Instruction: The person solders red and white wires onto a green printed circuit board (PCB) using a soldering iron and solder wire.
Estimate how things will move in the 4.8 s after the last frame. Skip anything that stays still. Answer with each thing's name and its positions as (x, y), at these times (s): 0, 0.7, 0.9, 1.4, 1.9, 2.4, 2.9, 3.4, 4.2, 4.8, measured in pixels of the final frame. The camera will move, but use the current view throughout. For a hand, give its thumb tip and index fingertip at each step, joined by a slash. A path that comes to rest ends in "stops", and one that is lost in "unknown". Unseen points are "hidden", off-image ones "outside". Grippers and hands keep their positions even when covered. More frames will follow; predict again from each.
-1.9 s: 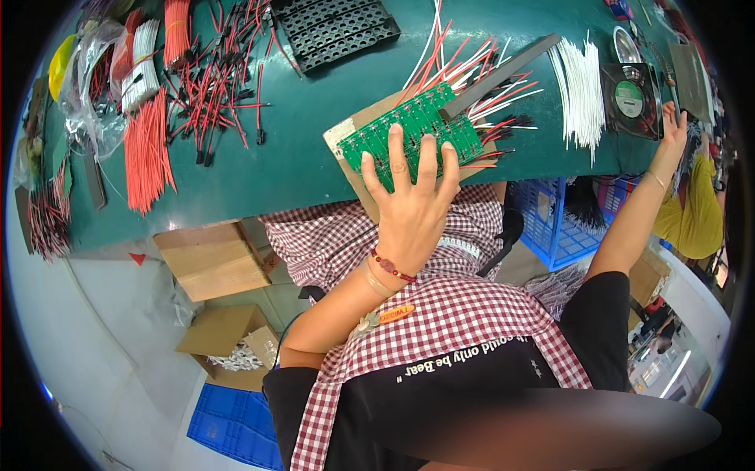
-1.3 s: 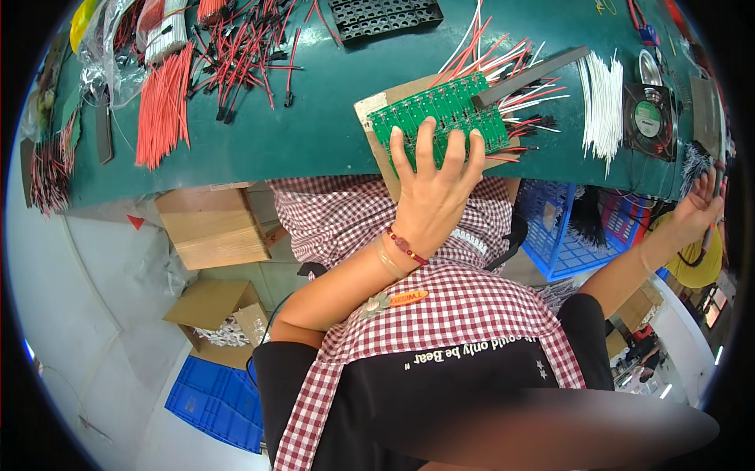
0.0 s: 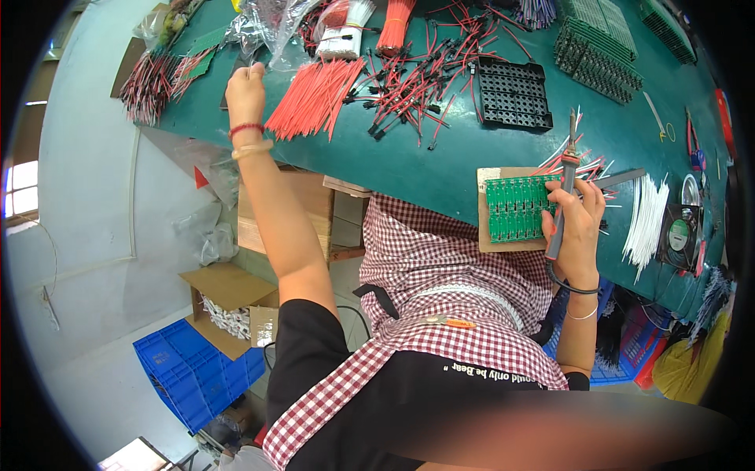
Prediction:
gray and orange soldering iron: (566, 186) (564, 184) (563, 184) (562, 186) (561, 185) (544, 220) (566, 240) (551, 253) (545, 265) (546, 259)
thin silver solder wire: hidden (453, 181) (455, 188) (447, 202) (474, 225) (497, 246) (445, 206) (452, 208) (455, 210) (458, 211)
left hand: (259, 63)/(260, 77) (406, 178)/(402, 177) (420, 148)/(410, 148) (417, 84)/(418, 77) (378, 197)/(367, 184) (494, 243)/(487, 237) (444, 211)/(432, 213) (450, 211)/(441, 214) unknown

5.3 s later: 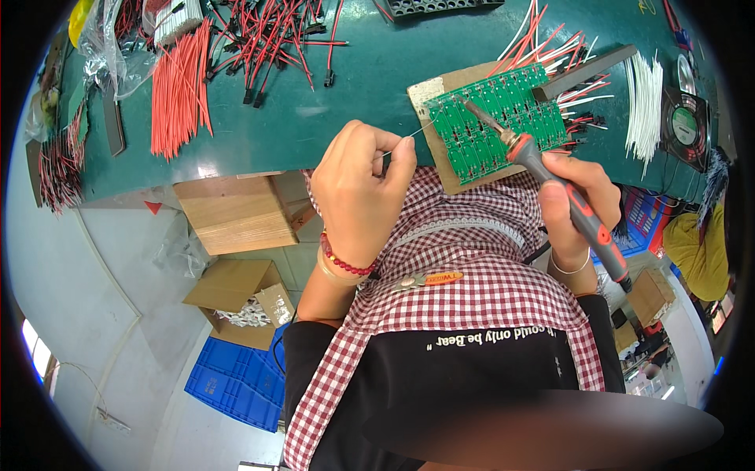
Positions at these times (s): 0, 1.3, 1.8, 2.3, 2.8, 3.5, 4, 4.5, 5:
gray and orange soldering iron: (550, 179) (554, 175) (554, 187) (560, 175) (567, 187) (571, 183) (579, 173) (574, 174) (587, 177)
thin silver solder wire: (401, 141) (428, 116) (436, 125) (446, 112) (459, 116) (473, 111) (476, 104) (482, 103) (491, 98)
left hand: (401, 142)/(389, 155) (430, 118)/(415, 128) (438, 122)/(425, 131) (447, 109)/(435, 117) (455, 117)/(446, 120) (467, 116)/(462, 111) (468, 105)/(462, 104) (477, 109)/(471, 107) (478, 106)/(481, 93)
right hand: (541, 181)/(550, 154) (543, 173)/(548, 147) (545, 187)/(550, 162) (551, 173)/(557, 151) (557, 186)/(563, 163) (563, 183)/(570, 158) (574, 171)/(581, 148) (569, 174)/(576, 153) (581, 175)/(590, 153)

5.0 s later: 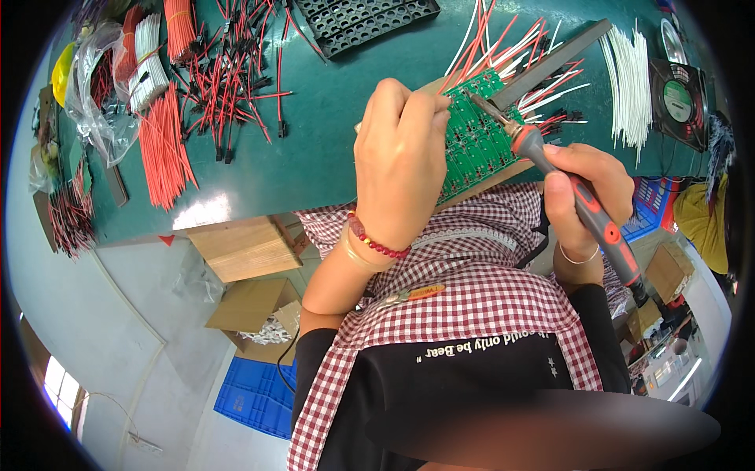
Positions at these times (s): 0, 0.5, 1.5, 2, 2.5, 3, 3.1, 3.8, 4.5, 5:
gray and orange soldering iron: (557, 177) (555, 172) (559, 126) (620, 92) (595, 81) (570, 184) (559, 186) (549, 191) (533, 211) (606, 71)
thin silver solder wire: (448, 107) (455, 103) (501, 176) (420, 127) (428, 124) (436, 121) (437, 120) (446, 117) (460, 120) (454, 111)
left hand: (437, 117)/(436, 104) (445, 114)/(443, 104) (488, 177)/(472, 156) (415, 133)/(403, 139) unknown
right hand: (552, 174)/(557, 150) (546, 169)/(549, 147) (520, 177)/(542, 151) (642, 98)/(611, 62) (600, 73)/(583, 71) (553, 174)/(559, 150) (545, 178)/(549, 156) (536, 181)/(539, 157) (521, 197)/(527, 178) (615, 71)/(601, 59)

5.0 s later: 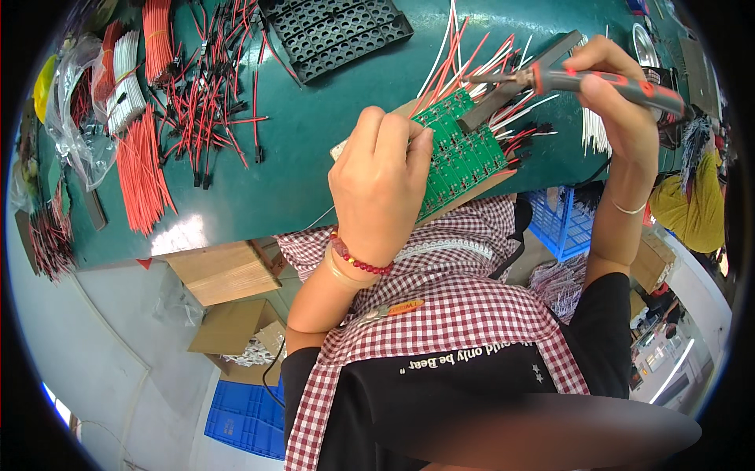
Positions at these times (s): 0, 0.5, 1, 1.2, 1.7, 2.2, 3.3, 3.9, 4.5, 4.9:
gray and orange soldering iron: (576, 81) (564, 72) (555, 57) (544, 53) (551, 37) (550, 39) (538, 34) (538, 33) (542, 37) (616, 66)
thin silver solder wire: (426, 128) (428, 122) (430, 123) (430, 121) (439, 111) (444, 105) (313, 204) (315, 207) (319, 205) (424, 131)
left hand: (417, 134)/(408, 138) (414, 126)/(407, 133) (423, 133)/(412, 135) (423, 132)/(412, 134) (427, 112)/(419, 119) (432, 108)/(423, 113) (432, 109)/(426, 105) (432, 108)/(441, 87) (433, 102)/(442, 90) (420, 138)/(404, 134)
right hand: (584, 81)/(570, 70) (564, 66)/(552, 66) (565, 50)/(545, 45) (610, 112)/(598, 94) (552, 29)/(536, 27) (555, 33)/(539, 28) (589, 57)/(564, 42) (543, 25)/(525, 24) (586, 53)/(560, 42) (656, 103)/(619, 67)

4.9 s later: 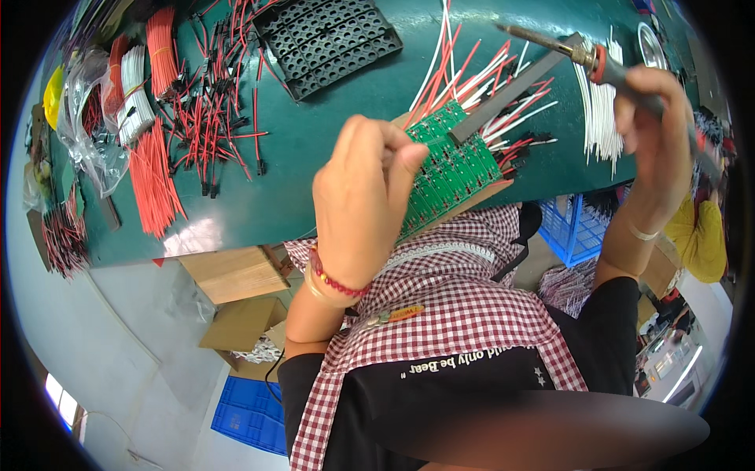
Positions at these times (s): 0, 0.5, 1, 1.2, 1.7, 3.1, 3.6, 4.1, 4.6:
gray and orange soldering iron: (618, 75) (570, 187) (556, 193) (548, 195) (536, 211) (565, 186) (563, 186) (574, 195) (557, 193)
thin silver solder wire: (425, 145) (492, 227) (436, 151) (440, 146) (445, 143) (448, 151) (456, 147) (448, 148) (442, 146)
left hand: (422, 152)/(405, 148) (473, 222)/(468, 228) (430, 156)/(419, 163) (430, 151)/(419, 157) (433, 145)/(424, 150) (436, 155)/(433, 156) (442, 150)/(438, 153) (439, 151)/(434, 153) (433, 152)/(426, 153)
right hand: (658, 114)/(622, 75) (537, 229)/(557, 212) (545, 185)/(545, 166) (539, 185)/(539, 167) (531, 204)/(534, 185) (559, 182)/(557, 164) (555, 184)/(554, 165) (568, 193)/(567, 173) (551, 188)/(552, 171)

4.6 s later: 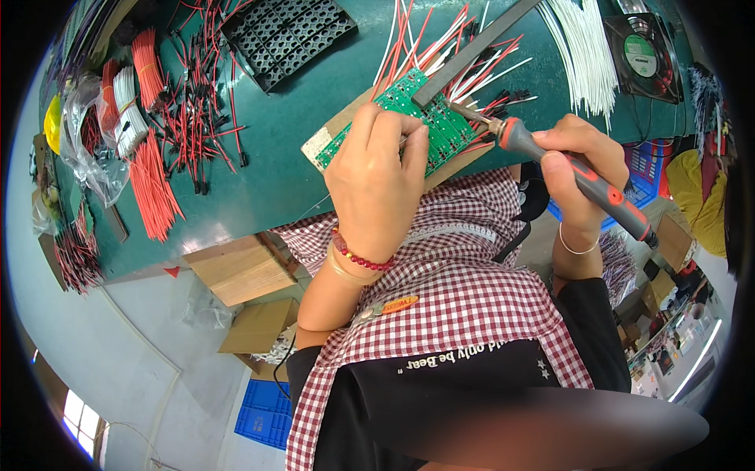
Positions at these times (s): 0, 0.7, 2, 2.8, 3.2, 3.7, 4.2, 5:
gray and orange soldering iron: (552, 161) (523, 188) (546, 174) (556, 172) (531, 177) (529, 186) (531, 183) (540, 185)
left hand: (417, 132)/(408, 133) (415, 127)/(408, 130) (419, 135)/(412, 139) (402, 136)/(398, 135) (398, 136)/(391, 136) (405, 132)/(397, 131) (406, 140)/(399, 142) (417, 139)/(408, 139)
right hand: (545, 156)/(543, 137) (511, 181)/(515, 161) (533, 169)/(531, 149) (548, 170)/(546, 148) (518, 173)/(516, 153) (518, 184)/(520, 162) (518, 176)/(515, 157) (529, 176)/(525, 159)

